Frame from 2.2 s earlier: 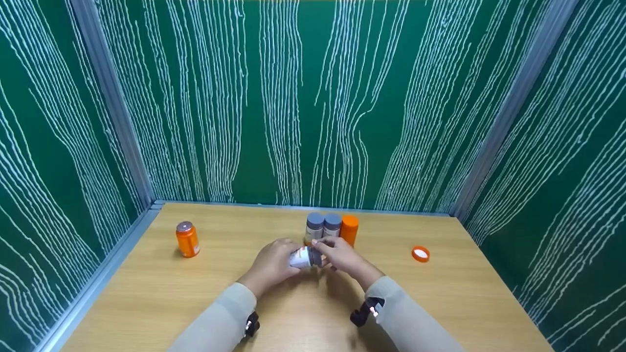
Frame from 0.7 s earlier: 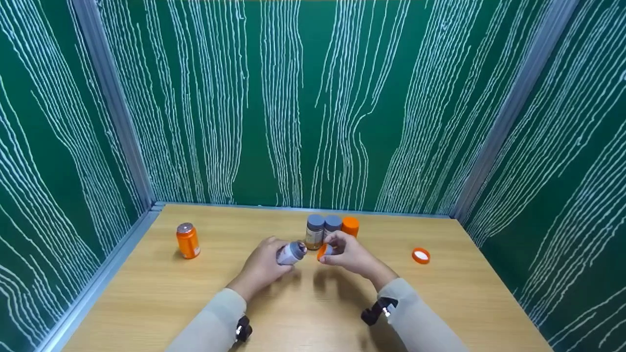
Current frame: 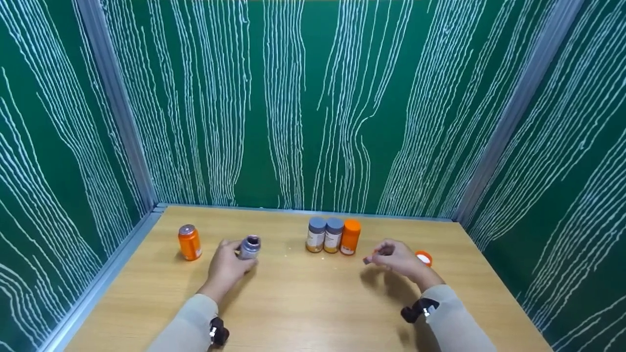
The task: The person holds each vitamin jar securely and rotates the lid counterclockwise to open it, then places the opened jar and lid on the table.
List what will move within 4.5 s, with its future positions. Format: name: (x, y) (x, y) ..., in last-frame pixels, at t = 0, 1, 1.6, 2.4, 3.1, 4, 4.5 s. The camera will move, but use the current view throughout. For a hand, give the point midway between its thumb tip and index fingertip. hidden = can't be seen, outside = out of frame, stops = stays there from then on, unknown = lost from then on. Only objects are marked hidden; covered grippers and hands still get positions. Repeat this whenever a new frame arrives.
vitamin jar with white label: (248, 249) (214, 245) stops
gray lid with orange inner rim: (372, 258) (400, 257) (403, 256) stops
left hand: (264, 250) (229, 251) (226, 252) (246, 232) (289, 236) (311, 240) (314, 244)
right hand: (383, 254) (411, 255) (414, 252) (390, 233) (352, 225) (329, 220) (324, 223)

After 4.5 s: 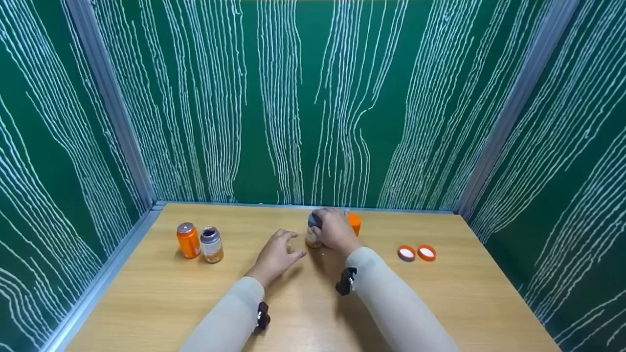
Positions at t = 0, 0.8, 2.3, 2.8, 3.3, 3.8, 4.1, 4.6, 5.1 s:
vitamin jar with white label: (313, 234) (308, 234) (304, 244) (306, 247) stops
gray jar lid: (315, 219) (309, 221) (318, 234) (321, 243) stops
left hand: (314, 240) (315, 238) (323, 244) (322, 246) stops
right hand: (324, 218) (318, 220) (330, 230) (332, 232) (329, 235) (327, 239) stops

